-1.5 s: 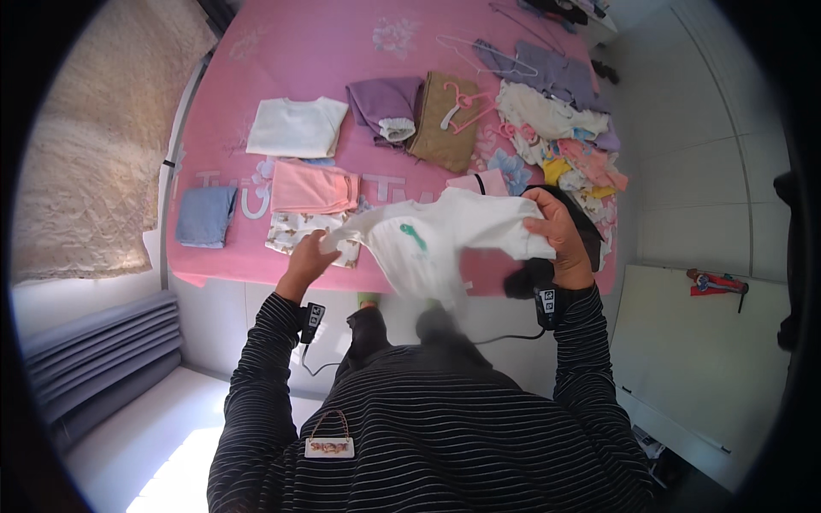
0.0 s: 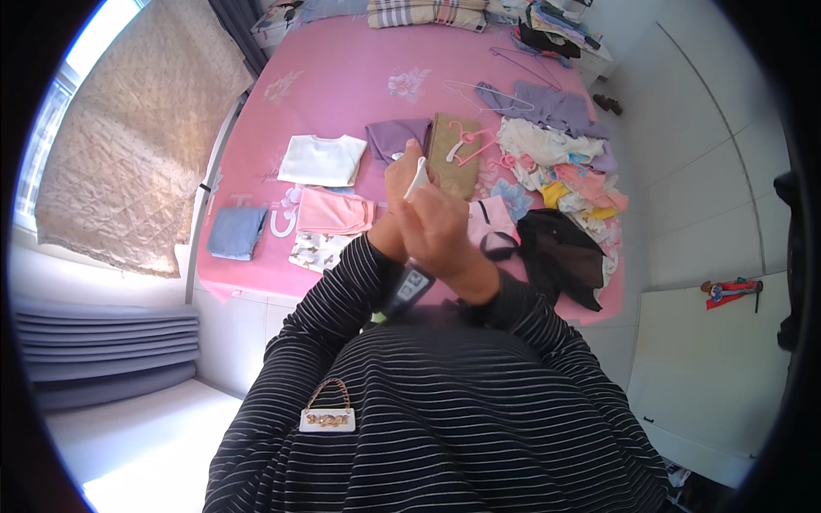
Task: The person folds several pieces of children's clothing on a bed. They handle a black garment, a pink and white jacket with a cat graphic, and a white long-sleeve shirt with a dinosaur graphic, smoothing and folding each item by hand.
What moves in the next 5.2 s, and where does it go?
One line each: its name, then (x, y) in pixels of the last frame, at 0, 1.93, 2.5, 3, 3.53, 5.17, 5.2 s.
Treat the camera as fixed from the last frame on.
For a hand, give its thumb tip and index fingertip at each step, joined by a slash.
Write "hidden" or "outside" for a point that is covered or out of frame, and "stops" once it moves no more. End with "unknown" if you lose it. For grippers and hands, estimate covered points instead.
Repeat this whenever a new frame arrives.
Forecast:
white dinosaur shirt: (418, 177) (458, 291) (415, 294) (407, 282) (408, 281) (424, 266) (424, 266)
pink jacket with dark trim: (493, 223) (493, 223) (493, 223) (484, 225) (503, 185) (511, 186) (511, 186)
left hand: (438, 149)/(440, 169) (409, 253)/(414, 244) (386, 232)/(383, 229) (387, 279)/(385, 263) (377, 277)/(371, 262) (364, 287)/(369, 291) (357, 279)/(366, 284)
right hand: (432, 177)/(435, 182) (716, 256)/(713, 236) (559, 289)/(551, 292) (505, 226)/(517, 221) (524, 193)/(528, 187) (485, 288)/(482, 288) (491, 281)/(487, 280)

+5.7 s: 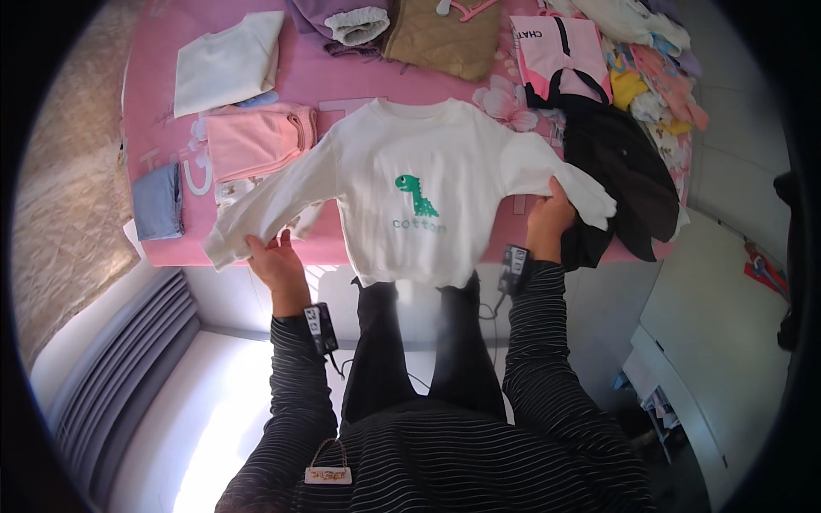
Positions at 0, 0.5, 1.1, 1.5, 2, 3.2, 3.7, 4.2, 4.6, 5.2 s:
left hand: (249, 239)/(252, 225) (406, 184)/(404, 175) (508, 196)/(522, 174) (553, 226)/(568, 204) (469, 169)/(461, 134) (264, 219)/(259, 227) (256, 228)/(256, 229) (470, 208)/(464, 174) (411, 186)/(413, 160) (386, 168)/(384, 141)
right hand: (551, 178)/(553, 173) (582, 202)/(578, 190) (581, 216)/(580, 213) (585, 213)/(578, 212) (586, 211)/(582, 211) (433, 143)/(435, 134) (380, 176)/(372, 153) (498, 202)/(496, 194) (485, 186)/(484, 180) (466, 147)/(466, 139)

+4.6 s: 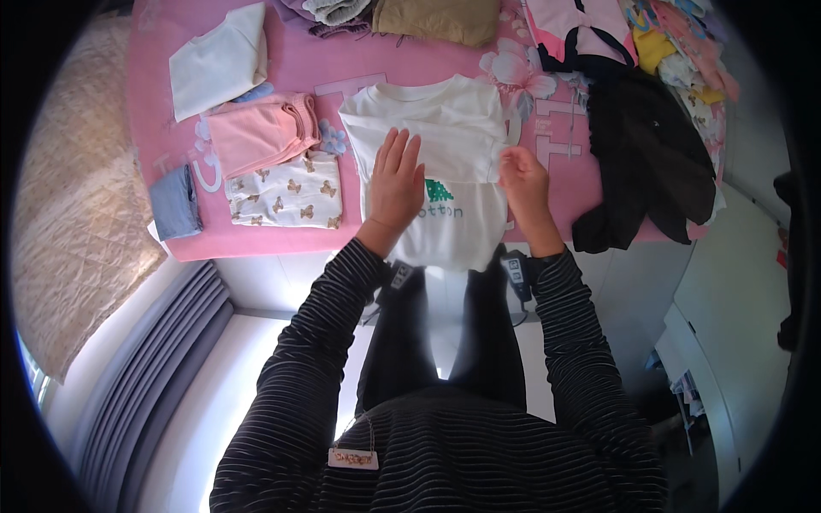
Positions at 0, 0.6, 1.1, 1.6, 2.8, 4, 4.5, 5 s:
white dinosaur shirt: (434, 169) (430, 170) (433, 168) (425, 166) (437, 175) (437, 135) (437, 138) (184, 83)
left hand: (420, 166)/(418, 138) (394, 147)/(387, 120) (380, 139)/(376, 124) (382, 144)/(380, 125) (391, 250)/(393, 248) (420, 135)/(403, 100) (389, 156)/(380, 151) (151, 126)/(151, 108)
right hand: (502, 161)/(500, 154) (478, 120)/(477, 110) (505, 163)/(512, 160) (481, 132)/(479, 123) (478, 254)/(477, 248) (482, 128)/(502, 90) (500, 137)/(497, 128) (233, 37)/(245, 25)

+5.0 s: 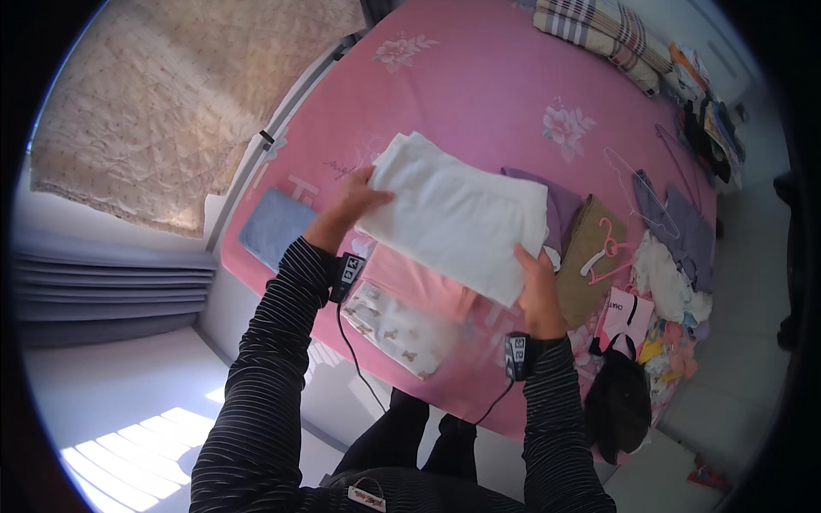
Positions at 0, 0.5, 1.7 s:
white dinosaur shirt: (455, 218) (432, 185) (435, 187)
left hand: (389, 195)/(391, 176) (438, 197)/(436, 169) (417, 413)/(415, 401)
right hand: (518, 246)/(515, 234) (495, 310)/(490, 311) (620, 325)/(635, 325)

